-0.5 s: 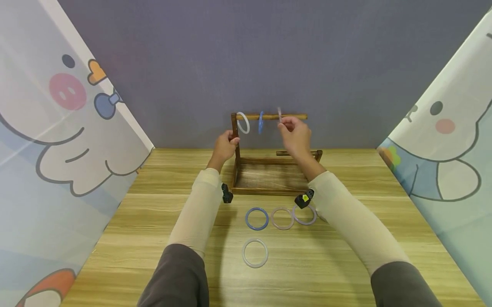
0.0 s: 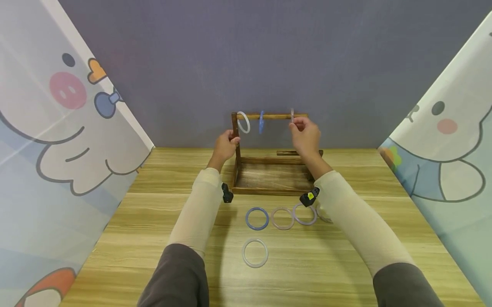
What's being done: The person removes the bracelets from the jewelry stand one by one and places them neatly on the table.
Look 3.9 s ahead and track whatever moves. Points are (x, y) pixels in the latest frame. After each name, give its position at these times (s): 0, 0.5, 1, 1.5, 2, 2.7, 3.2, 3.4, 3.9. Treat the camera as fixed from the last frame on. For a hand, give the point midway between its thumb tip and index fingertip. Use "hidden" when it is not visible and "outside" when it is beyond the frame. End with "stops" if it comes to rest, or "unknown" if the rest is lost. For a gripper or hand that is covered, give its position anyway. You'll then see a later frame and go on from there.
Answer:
mottled pinkish-brown bangle: (292, 118) (297, 116) (306, 118) (306, 120) (296, 128) (292, 139) (290, 145) (290, 148) (284, 160)
right hand: (291, 120) (298, 120) (306, 121) (304, 126) (296, 136) (293, 148) (292, 155) (291, 159) (286, 170)

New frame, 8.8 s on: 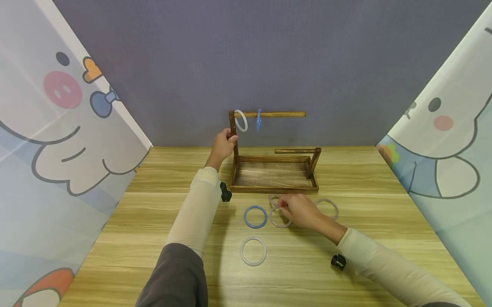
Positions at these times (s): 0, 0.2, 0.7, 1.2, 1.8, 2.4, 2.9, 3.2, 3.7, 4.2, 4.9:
mottled pinkish-brown bangle: (279, 205) (279, 205) (279, 206) (283, 204) (290, 199) (286, 218) (285, 243) (287, 247) stops
right hand: (281, 212) (281, 213) (280, 216) (284, 211) (294, 204) (292, 229) (291, 258) (292, 266) (292, 272) (290, 271) (284, 236)

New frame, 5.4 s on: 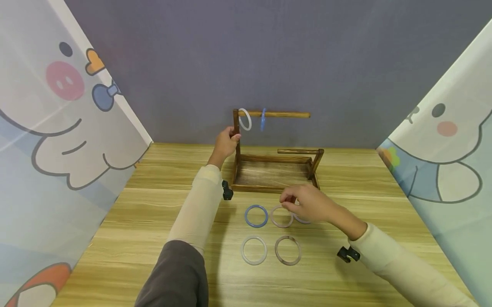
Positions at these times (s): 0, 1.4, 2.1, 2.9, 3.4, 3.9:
right hand: (283, 208) (275, 152) (276, 141) (276, 127) (265, 121) (259, 119)

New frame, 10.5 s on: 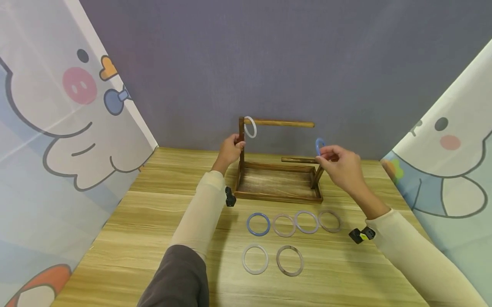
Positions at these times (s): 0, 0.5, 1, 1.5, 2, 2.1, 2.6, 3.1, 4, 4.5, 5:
blue bangle: (321, 148) (319, 168) (315, 187) (314, 203) (310, 219) (310, 221) (311, 233) (313, 240) (316, 250) stops
right hand: (321, 155) (320, 178) (317, 201) (316, 219) (314, 234) (314, 237) (316, 248) (319, 258) (320, 272) stops

